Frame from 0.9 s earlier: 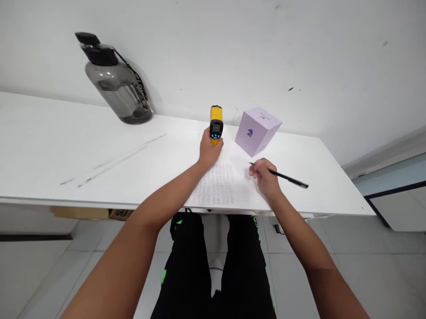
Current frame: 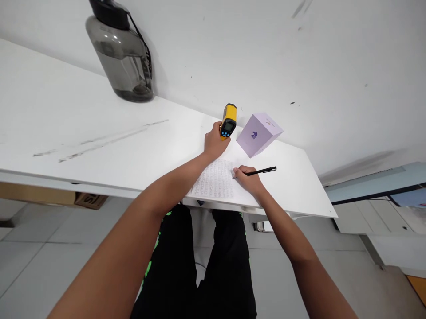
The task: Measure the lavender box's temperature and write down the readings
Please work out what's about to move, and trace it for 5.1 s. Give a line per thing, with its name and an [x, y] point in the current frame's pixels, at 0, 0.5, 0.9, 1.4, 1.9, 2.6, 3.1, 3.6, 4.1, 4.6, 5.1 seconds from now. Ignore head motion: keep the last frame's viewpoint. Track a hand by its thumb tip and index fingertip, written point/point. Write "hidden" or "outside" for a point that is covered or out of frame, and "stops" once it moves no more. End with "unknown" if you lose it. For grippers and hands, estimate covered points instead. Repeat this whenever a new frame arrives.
yellow infrared thermometer: [228, 121] [231, 122] [229, 122] [228, 122] [229, 123] [230, 122] [221, 120] [223, 122] [232, 129] [238, 133] [237, 135]
black pen: [256, 172] [256, 172] [256, 171] [256, 171] [256, 171] [256, 172] [236, 168] [226, 164] stops
left hand: [227, 138]/[225, 127] [229, 140]/[227, 127] [228, 139]/[225, 127] [228, 139]/[225, 127] [229, 139]/[226, 126] [228, 139]/[226, 127] [226, 134]/[220, 126] [228, 137]/[223, 131] [234, 146]/[231, 142] [238, 150]/[235, 146] [237, 152]/[234, 147]
right hand: [234, 170]/[236, 179] [235, 169]/[237, 179] [235, 170]/[238, 180] [235, 169]/[237, 179] [236, 170]/[238, 179] [235, 169]/[236, 179] [230, 157]/[229, 161] [254, 143]/[277, 133] [247, 143]/[274, 139] [244, 142]/[275, 136] [244, 142]/[276, 136]

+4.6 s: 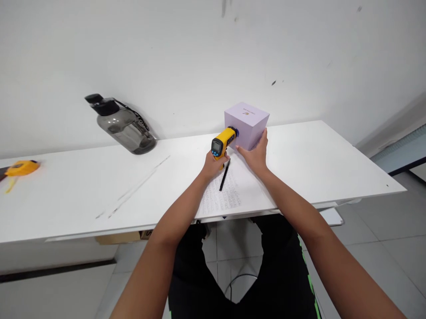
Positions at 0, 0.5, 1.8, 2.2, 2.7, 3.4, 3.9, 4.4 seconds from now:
lavender box: [246, 125] [245, 125] [244, 124] [245, 123] [245, 123] [246, 123] [248, 123] [260, 127]
right hand: [235, 146]/[266, 126] [235, 146]/[266, 125] [235, 146]/[263, 124] [236, 146]/[265, 123] [236, 145]/[265, 122] [237, 145]/[265, 123] [239, 144]/[267, 124] [249, 141]/[278, 127]

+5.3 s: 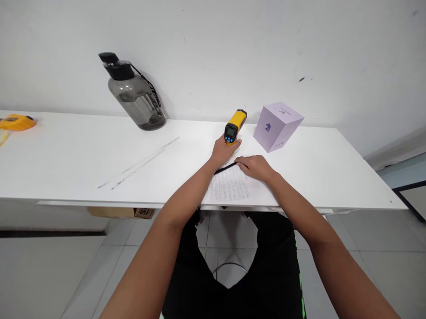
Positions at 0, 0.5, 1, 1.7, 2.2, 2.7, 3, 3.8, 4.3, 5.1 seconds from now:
black pen: [227, 167] [243, 162] [244, 156] [267, 168] [266, 167] [267, 165] [266, 165] [266, 166] [264, 165] [235, 167]
right hand: [240, 162]/[236, 160] [248, 164]/[250, 151] [249, 168]/[243, 161] [245, 165]/[249, 176] [244, 168]/[256, 178] [244, 168]/[258, 177] [246, 167]/[257, 177] [247, 166]/[255, 176] [248, 168]/[255, 179] [258, 137]/[258, 125]

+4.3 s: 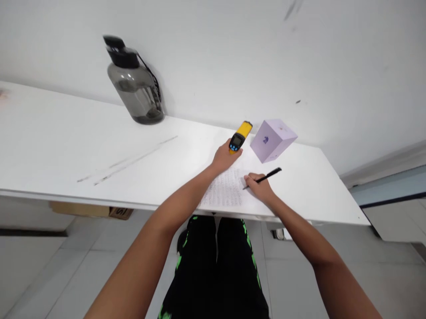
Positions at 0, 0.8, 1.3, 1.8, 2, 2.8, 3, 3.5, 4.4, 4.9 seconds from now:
yellow infrared thermometer: [240, 137] [231, 137] [234, 139] [244, 150] [245, 151] [241, 144] stops
lavender box: [272, 140] [272, 140] [270, 141] [269, 132] stops
black pen: [263, 178] [236, 176] stops
left hand: [241, 152]/[238, 148] [236, 147]/[230, 145] [243, 153]/[235, 149] [244, 161]/[242, 155] [245, 161]/[243, 155] [246, 157]/[239, 155] [246, 158]/[239, 155] [245, 159]/[239, 157] [245, 159]/[241, 156] [245, 159]/[242, 154]
right hand: [246, 179]/[251, 190] [258, 151]/[259, 140] [262, 145]/[291, 137] [259, 145]/[292, 134] [256, 148]/[288, 133] [261, 147]/[288, 131] [262, 146]/[288, 132] [261, 146]/[283, 132] stops

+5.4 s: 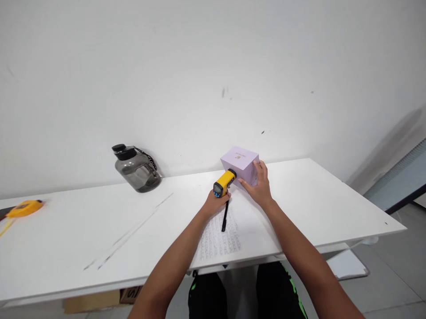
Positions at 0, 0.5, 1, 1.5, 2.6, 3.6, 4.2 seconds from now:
lavender box: [240, 165] [241, 165] [245, 170] [250, 170] stops
black pen: [225, 215] [225, 215] [225, 215] [225, 215] [229, 222] [253, 219] [251, 218]
left hand: [232, 196]/[229, 190] [232, 193]/[230, 188] [232, 190]/[226, 184] [229, 194]/[222, 188] [225, 202]/[219, 200] [224, 194]/[220, 189] [224, 193]/[217, 190]
right hand: [239, 180]/[253, 160] [240, 179]/[256, 159] [243, 177]/[261, 160] [247, 185]/[257, 171] [235, 215]/[234, 210] [235, 214]/[241, 226] [236, 217]/[241, 228]

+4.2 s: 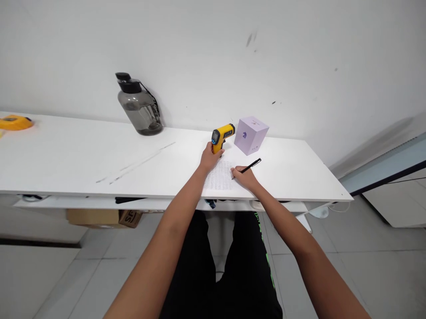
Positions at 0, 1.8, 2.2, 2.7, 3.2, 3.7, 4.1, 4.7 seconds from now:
black pen: [247, 167] [248, 167] [249, 167] [253, 169] [242, 172] [233, 174] stops
right hand: [232, 169]/[234, 178] [234, 167]/[237, 177] [235, 167]/[239, 176] [238, 161]/[235, 170] unknown

